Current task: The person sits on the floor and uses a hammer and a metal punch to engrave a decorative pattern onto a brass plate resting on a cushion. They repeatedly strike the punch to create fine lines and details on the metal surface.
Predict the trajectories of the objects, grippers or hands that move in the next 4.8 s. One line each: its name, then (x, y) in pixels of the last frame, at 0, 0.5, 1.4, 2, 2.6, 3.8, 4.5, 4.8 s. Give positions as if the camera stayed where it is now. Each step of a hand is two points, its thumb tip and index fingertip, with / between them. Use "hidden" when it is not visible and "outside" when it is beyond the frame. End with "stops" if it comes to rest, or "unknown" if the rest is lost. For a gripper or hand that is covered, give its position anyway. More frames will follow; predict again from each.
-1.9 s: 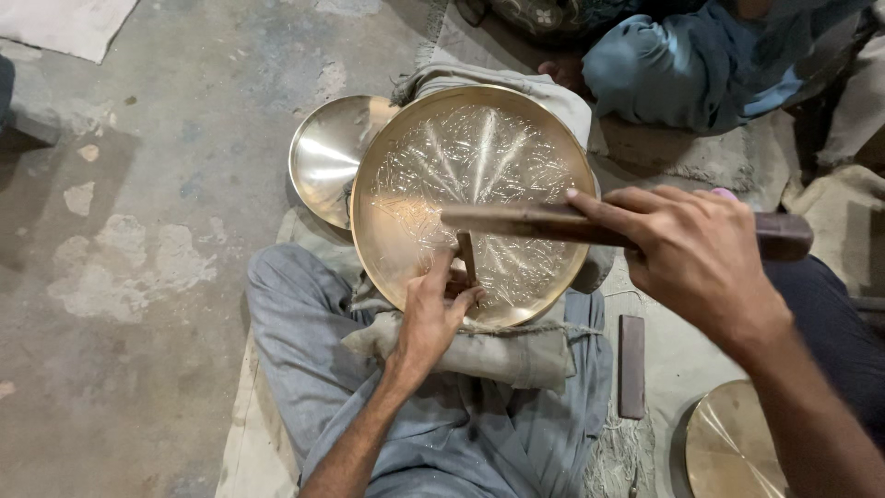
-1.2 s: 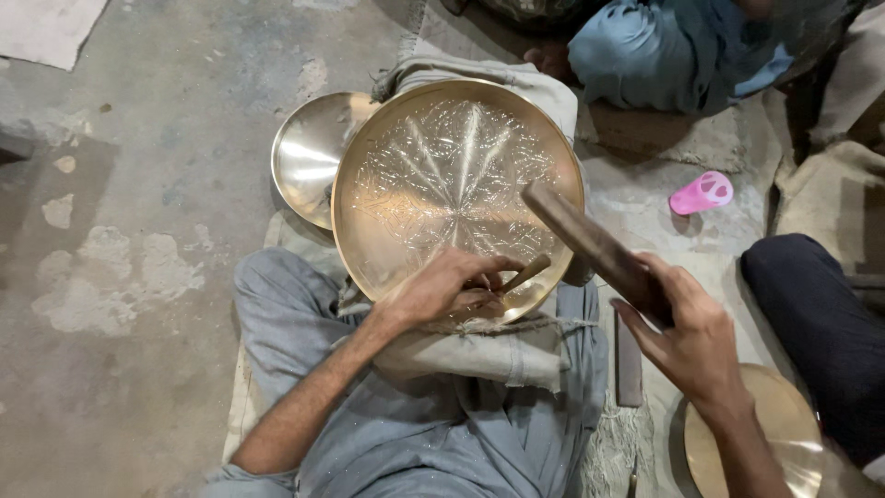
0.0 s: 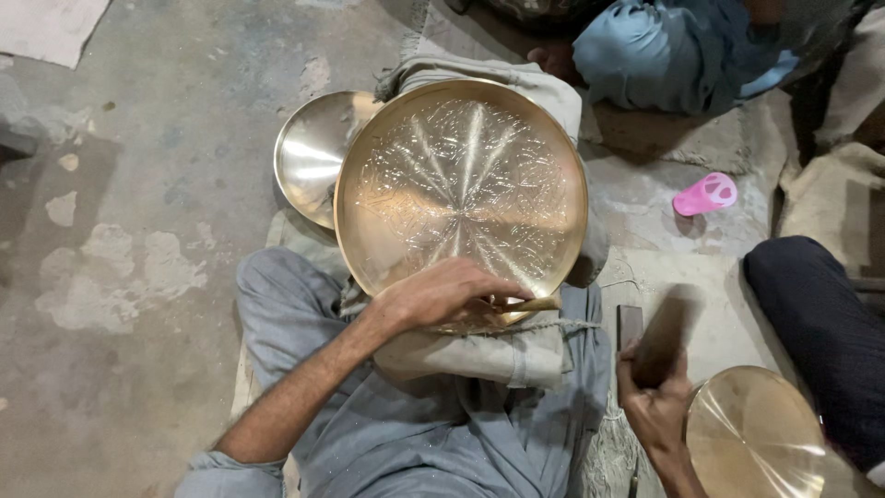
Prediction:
dark wooden hammer stick: (661, 343) (621, 302) (627, 330) (637, 313) (609, 330) (604, 266) (567, 184) (594, 209)
metal engraving punch: (524, 306) (509, 278) (516, 293) (513, 290) (518, 299) (487, 263) (444, 262) (445, 260)
left hand: (493, 310)/(528, 296) (491, 303)/(515, 261) (492, 318)/(521, 279) (489, 317)/(519, 279) (486, 313)/(520, 284) (480, 290)/(488, 245) (462, 284)/(436, 250) (463, 282)/(430, 242)
right hand: (627, 356)/(650, 333) (624, 345)/(646, 299) (616, 358)/(623, 314) (622, 355)/(639, 317) (613, 362)/(618, 325) (628, 301)/(609, 249) (581, 216)/(558, 161) (600, 228)/(553, 187)

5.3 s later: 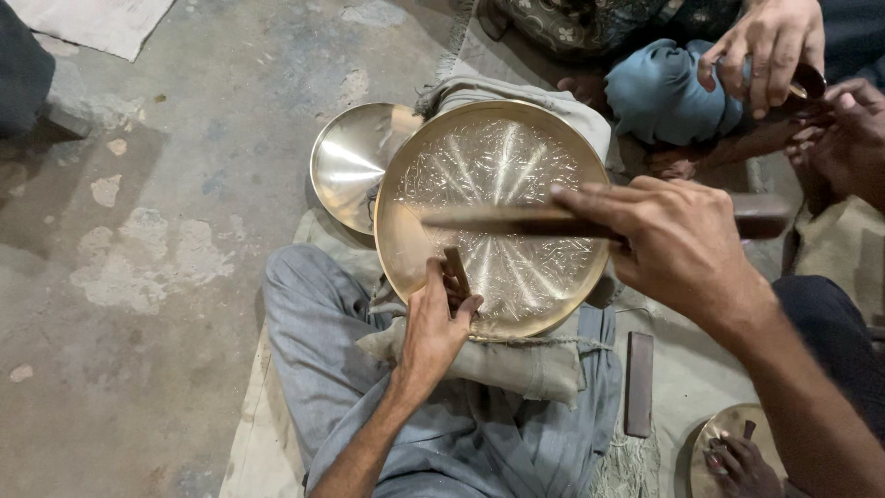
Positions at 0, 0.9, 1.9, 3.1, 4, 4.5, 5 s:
dark wooden hammer stick: (606, 220) (616, 229) (605, 230) (615, 233) (617, 242) (620, 258) (642, 297)
metal engraving punch: (459, 278) (477, 271) (454, 277) (474, 269) (475, 270) (478, 265) (521, 273)
left hand: (478, 295)/(454, 268) (487, 298)/(474, 253) (473, 296)/(445, 257) (479, 299)/(473, 257) (479, 301)/(472, 257) (484, 286)/(475, 243) (511, 300)/(523, 256)
right hand: (601, 226)/(561, 197) (629, 256)/(610, 204) (600, 232)/(560, 208) (630, 246)/(592, 206) (634, 255)/(599, 210) (635, 272)/(601, 227) (652, 338)/(655, 277)

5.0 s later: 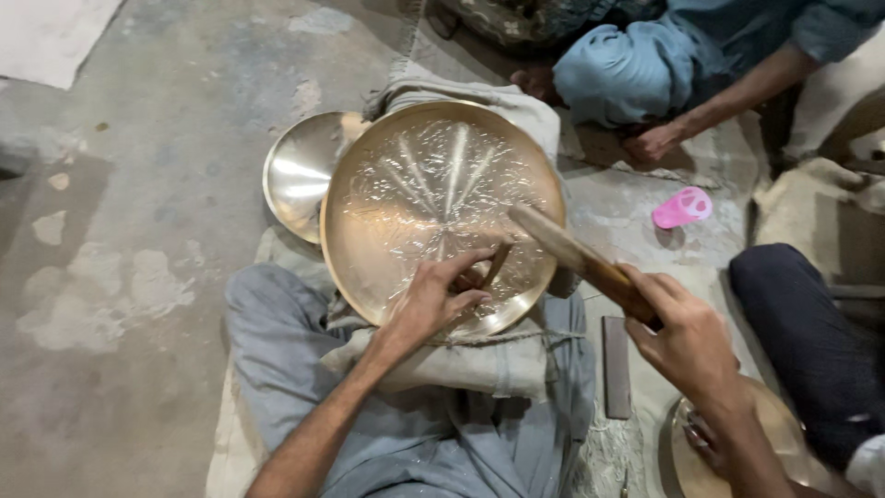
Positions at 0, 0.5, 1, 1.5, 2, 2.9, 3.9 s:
dark wooden hammer stick: (611, 282) (622, 285) (627, 278) (633, 278) (616, 236) (561, 206) (586, 212)
metal engraving punch: (492, 270) (498, 273) (498, 272) (497, 271) (465, 269) (450, 280) (450, 277)
left hand: (485, 298)/(492, 252) (484, 298)/(496, 251) (486, 298)/(498, 256) (486, 300)/(496, 257) (475, 295)/(461, 252) (478, 299)/(446, 270) (472, 294)/(451, 273)
right hand: (624, 322)/(621, 261) (637, 312)/(620, 256) (643, 313)/(631, 254) (645, 304)/(628, 254) (619, 246)/(582, 215) (579, 226)/(544, 179) (572, 199)/(527, 194)

